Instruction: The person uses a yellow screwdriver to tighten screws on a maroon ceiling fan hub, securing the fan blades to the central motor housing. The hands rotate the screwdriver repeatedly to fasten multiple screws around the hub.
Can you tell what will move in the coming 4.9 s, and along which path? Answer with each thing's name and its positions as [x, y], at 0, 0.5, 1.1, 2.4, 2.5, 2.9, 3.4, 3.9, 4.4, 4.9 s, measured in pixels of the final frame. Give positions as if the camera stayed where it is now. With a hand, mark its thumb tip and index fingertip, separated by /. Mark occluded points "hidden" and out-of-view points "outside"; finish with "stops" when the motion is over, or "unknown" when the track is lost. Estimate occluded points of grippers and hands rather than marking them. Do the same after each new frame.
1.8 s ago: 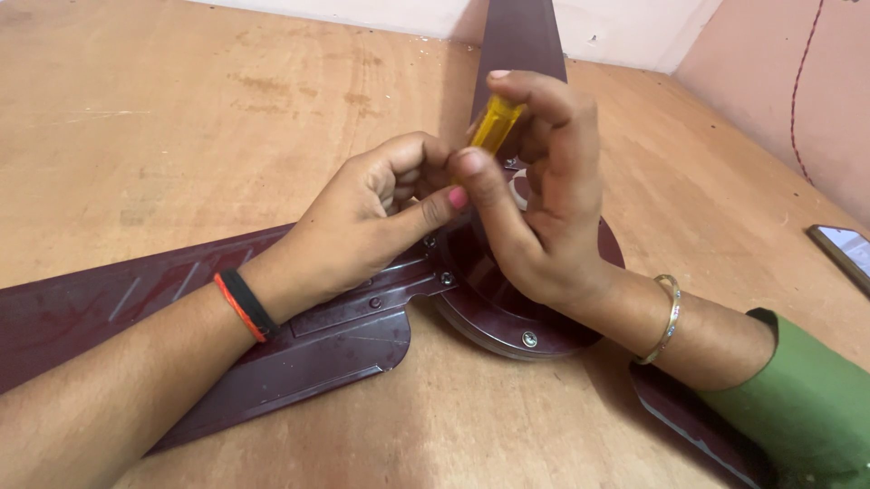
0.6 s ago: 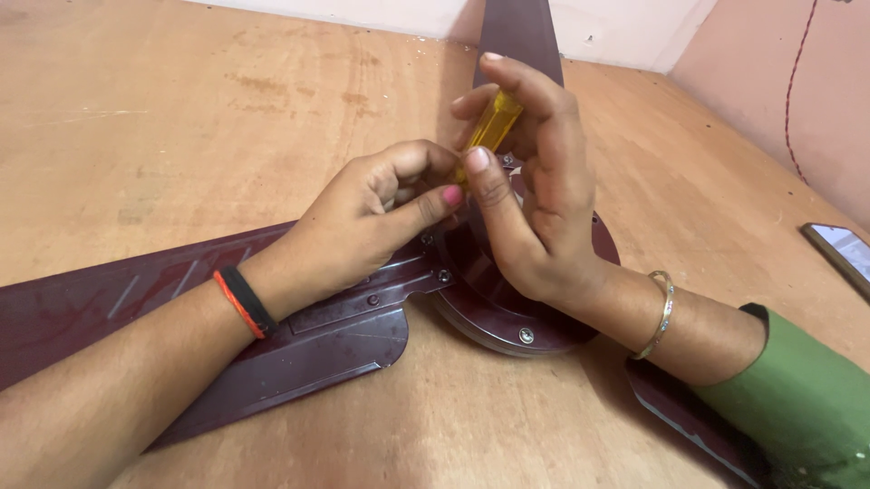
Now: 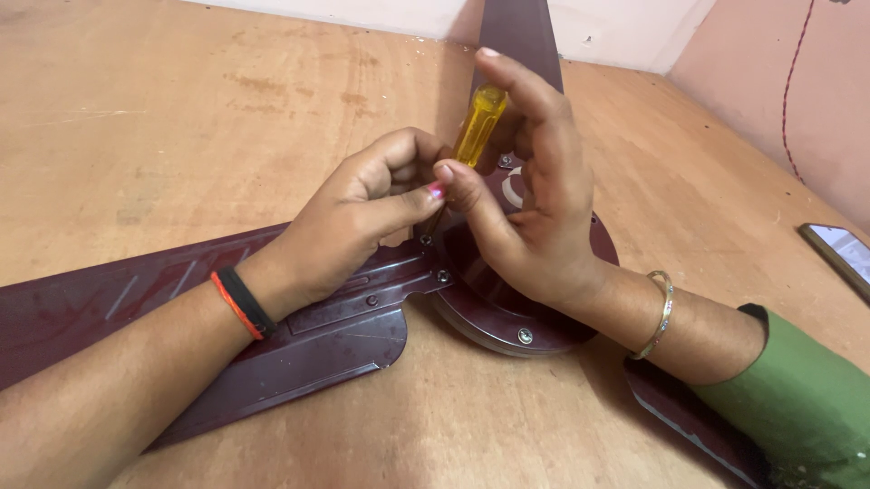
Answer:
left hand: [438, 191]/[457, 170] [445, 200]/[467, 184] [433, 194]/[461, 181] [435, 184]/[466, 175] [437, 188]/[463, 170] [453, 205]/[461, 181] [442, 186]/[474, 176] [437, 191]/[460, 172] [450, 189]/[473, 177] [437, 185]/[473, 177]
right hand: [446, 166]/[495, 67] [448, 164]/[503, 83] [452, 167]/[499, 61] [452, 162]/[493, 83] [450, 166]/[495, 80] [465, 165]/[493, 66] [459, 158]/[488, 72] [447, 160]/[492, 88] [476, 154]/[492, 73] [461, 159]/[485, 79]

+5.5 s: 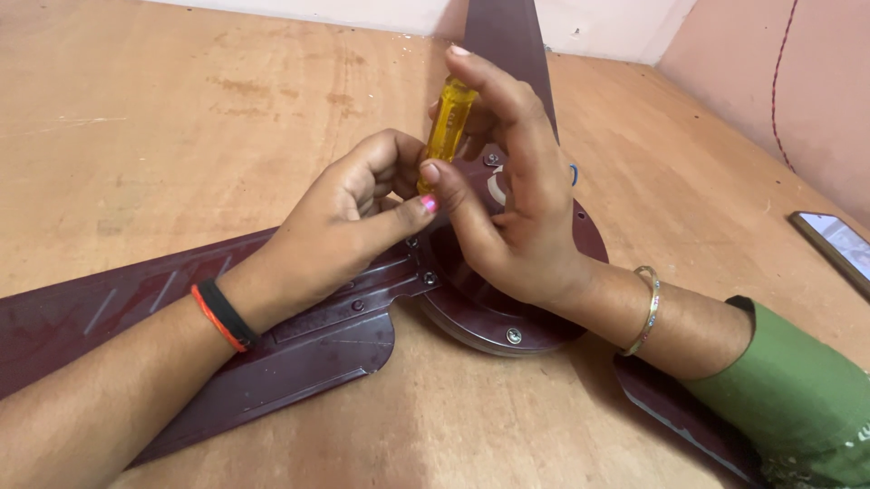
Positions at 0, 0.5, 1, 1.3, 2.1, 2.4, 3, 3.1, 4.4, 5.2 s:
yellow-handled screwdriver: [443, 140] [447, 137] [447, 133] [444, 142] [467, 137] [451, 137] [446, 140] [449, 139] [448, 146] [451, 133]
left hand: [431, 201]/[443, 170] [425, 191]/[454, 179] [426, 192]/[439, 169] [418, 178]/[446, 178] [438, 202]/[445, 187] [429, 190]/[455, 178] [427, 191]/[447, 179] [427, 192]/[445, 174] [432, 194]/[445, 177] [435, 182]/[439, 165]
right hand: [435, 161]/[463, 65] [448, 161]/[458, 63] [431, 156]/[459, 74] [460, 145]/[461, 57] [443, 153]/[473, 81] [452, 154]/[465, 55] [443, 159]/[455, 84] [442, 159]/[455, 83] [456, 166]/[465, 101] [454, 164]/[464, 84]

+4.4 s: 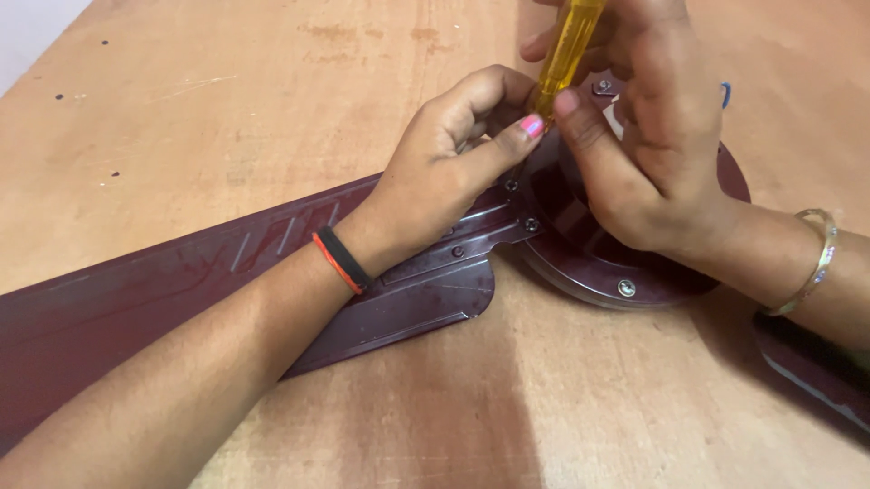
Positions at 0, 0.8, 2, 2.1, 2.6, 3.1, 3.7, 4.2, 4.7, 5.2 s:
yellow-handled screwdriver: [559, 68] [564, 50] [553, 71] [553, 74] [566, 66] [556, 66] [569, 57] [561, 67] [556, 56] [567, 62]
left hand: [536, 128]/[550, 108] [541, 112]/[543, 94] [524, 120]/[551, 134] [514, 118]/[550, 90] [520, 112]/[550, 123] [507, 129]/[545, 104] [534, 132]/[555, 121] [515, 123]/[551, 104] [536, 116]/[537, 92] [535, 99]/[565, 127]
right hand: [567, 92]/[591, 1] [567, 88]/outside [565, 86]/outside [550, 92]/outside [537, 83]/outside [537, 91]/outside [533, 85]/outside [544, 105]/outside [555, 80]/outside [550, 76]/outside

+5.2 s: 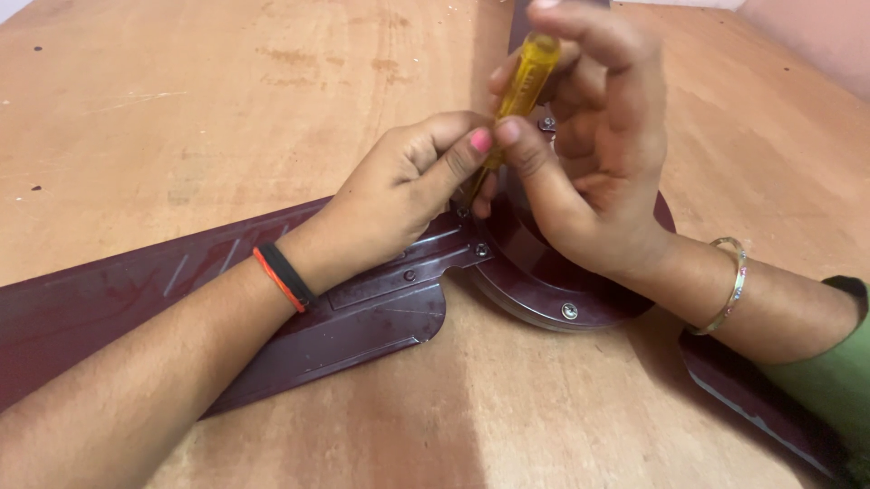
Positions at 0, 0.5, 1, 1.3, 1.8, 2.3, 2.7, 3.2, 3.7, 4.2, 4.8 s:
left hand: [488, 136]/[516, 161] [496, 166]/[516, 141] [488, 153]/[526, 147] [478, 150]/[505, 132] [477, 147]/[511, 149] [461, 132]/[497, 137] [471, 133]/[505, 143] [477, 159]/[500, 144] [480, 152]/[512, 154] [488, 182]/[499, 147] [487, 157]/[516, 148]
right hand: [500, 117]/[542, 18] [490, 118]/[527, 32] [502, 127]/[537, 22] [491, 133]/[539, 37] [477, 141]/[543, 47] [481, 140]/[541, 25] [500, 134]/[528, 29] [489, 130]/[534, 37] [495, 124]/[546, 32] [482, 130]/[536, 49] [510, 123]/[531, 33]

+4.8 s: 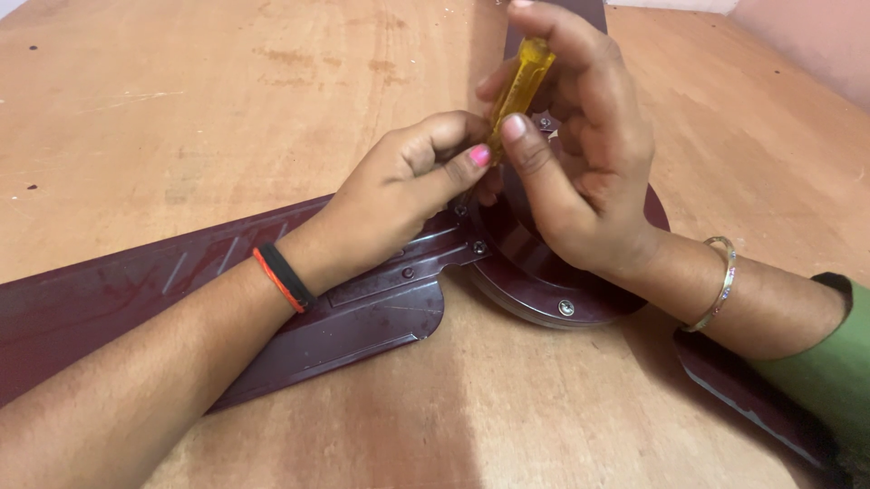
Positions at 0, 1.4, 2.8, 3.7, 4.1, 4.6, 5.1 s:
left hand: [485, 155]/[514, 147] [474, 142]/[500, 138] [477, 167]/[491, 139] [478, 164]/[504, 135] [483, 165]/[497, 156] [472, 153]/[505, 150] [477, 152]/[489, 154]
right hand: [509, 121]/[530, 31] [488, 122]/[530, 35] [489, 130]/[529, 36] [498, 125]/[526, 31] [483, 128]/[540, 53] [513, 134]/[549, 27] [483, 126]/[547, 52]

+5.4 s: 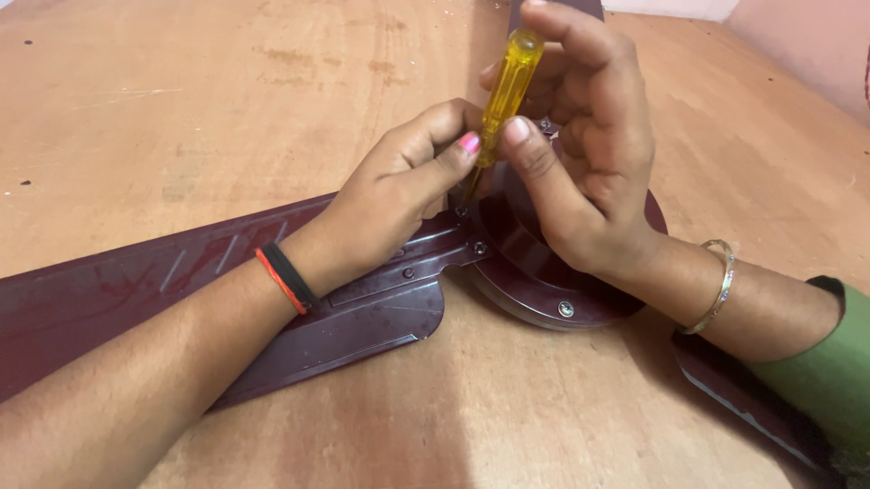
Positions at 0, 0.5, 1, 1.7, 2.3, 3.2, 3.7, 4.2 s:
yellow-handled screwdriver: [503, 106] [509, 107] [506, 110] [522, 110] [527, 96] [528, 102] [526, 100] [516, 100]
left hand: [477, 140]/[508, 146] [473, 165]/[498, 145] [501, 177]/[495, 152] [506, 188]/[501, 153] [494, 162]/[522, 147] [484, 162]/[516, 148] [491, 152]/[510, 150] [484, 156]/[501, 138]
right hand: [511, 128]/[549, 27] [488, 126]/[545, 45] [497, 131]/[542, 41] [488, 133]/[545, 42] [502, 120]/[552, 22] [494, 123]/[548, 29] [516, 121]/[546, 23] [493, 125]/[539, 30]

